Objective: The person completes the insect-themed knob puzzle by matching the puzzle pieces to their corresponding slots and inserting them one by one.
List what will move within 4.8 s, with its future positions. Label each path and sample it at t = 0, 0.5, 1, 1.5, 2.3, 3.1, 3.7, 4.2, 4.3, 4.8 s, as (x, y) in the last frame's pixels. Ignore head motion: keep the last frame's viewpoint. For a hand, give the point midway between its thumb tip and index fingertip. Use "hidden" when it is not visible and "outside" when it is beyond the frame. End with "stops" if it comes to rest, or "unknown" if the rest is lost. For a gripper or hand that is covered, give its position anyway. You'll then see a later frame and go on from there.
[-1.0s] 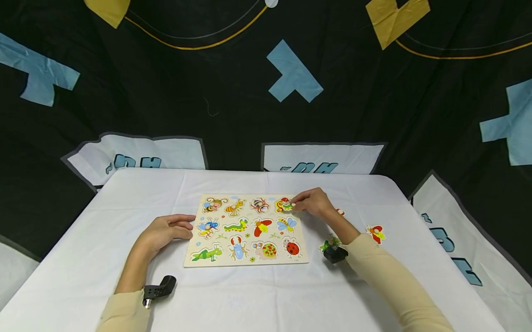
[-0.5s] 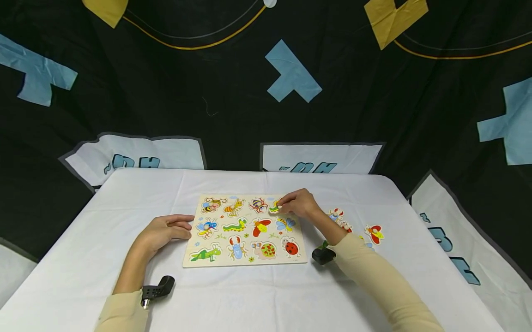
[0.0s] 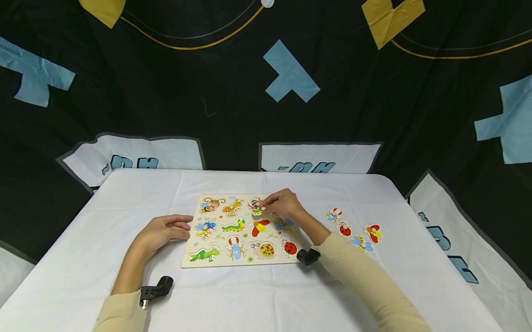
green caterpillar puzzle piece: (262, 210) (247, 216) (237, 221) (232, 225) stops
right hand: (256, 209) (242, 213) (233, 218) (227, 223) (225, 225) (226, 226) (226, 226) (227, 225) (228, 224) (240, 217)

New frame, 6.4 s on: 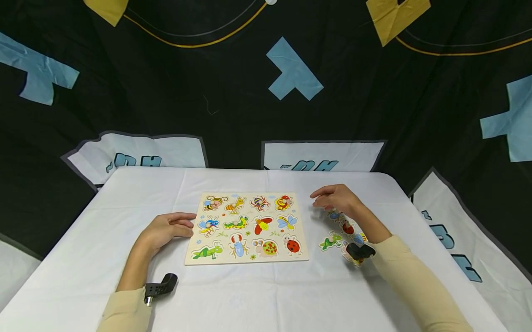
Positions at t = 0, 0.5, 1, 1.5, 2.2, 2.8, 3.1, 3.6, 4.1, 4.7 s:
right hand: (306, 200) (325, 199) (341, 199) (354, 207) (361, 221) (365, 227) stops

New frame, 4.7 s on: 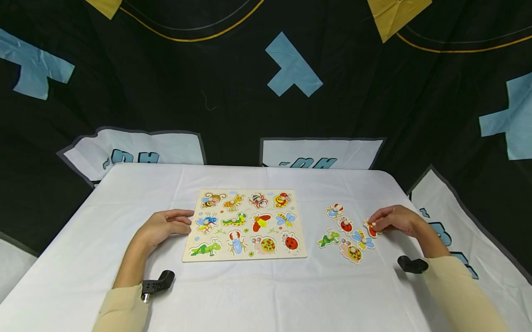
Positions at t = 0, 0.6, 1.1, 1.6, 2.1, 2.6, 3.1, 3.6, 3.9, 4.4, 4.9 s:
red-winged yellow insect puzzle piece: (371, 229) (365, 224) (355, 221) (343, 217) (326, 215) (311, 216) (295, 218) (281, 220) (273, 222) (263, 222) (259, 223)
right hand: (363, 224) (357, 220) (347, 215) (333, 212) (318, 211) (303, 211) (288, 212) (274, 214) (266, 216) (257, 216) (253, 217)

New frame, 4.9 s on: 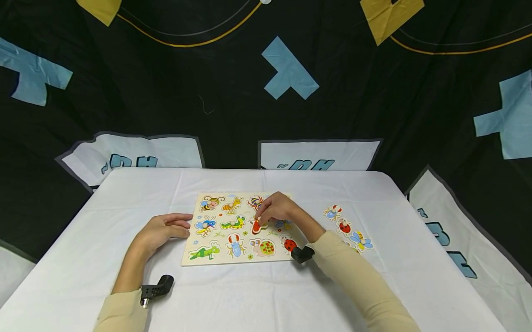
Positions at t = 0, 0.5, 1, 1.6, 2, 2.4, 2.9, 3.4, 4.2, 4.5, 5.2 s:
right hand: (252, 220) (251, 221) (250, 222) (250, 222) (250, 222) (250, 222) (250, 222) (256, 216) (290, 210) (307, 210) (333, 217)

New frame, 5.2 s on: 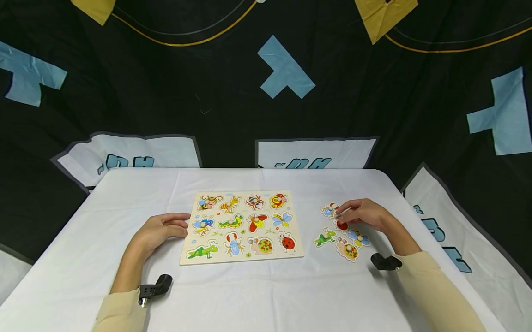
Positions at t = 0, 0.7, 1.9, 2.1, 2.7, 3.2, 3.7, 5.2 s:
blue-winged dragonfly puzzle piece: (358, 238) (358, 238) (357, 238) (356, 238) (356, 236) (354, 232) (337, 224) (289, 222)
right hand: (330, 215) (345, 228) (352, 239) (352, 239) (350, 236) (349, 231) (333, 223) (284, 220)

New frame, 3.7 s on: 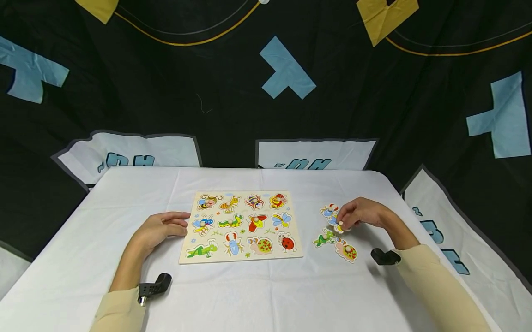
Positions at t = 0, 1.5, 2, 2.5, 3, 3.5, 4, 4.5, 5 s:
blue-winged dragonfly puzzle piece: (337, 224) (288, 222) (281, 221) stops
right hand: (333, 224) (284, 220) (277, 220) (276, 219) (276, 219) (276, 219) (277, 219) (288, 220) (303, 226)

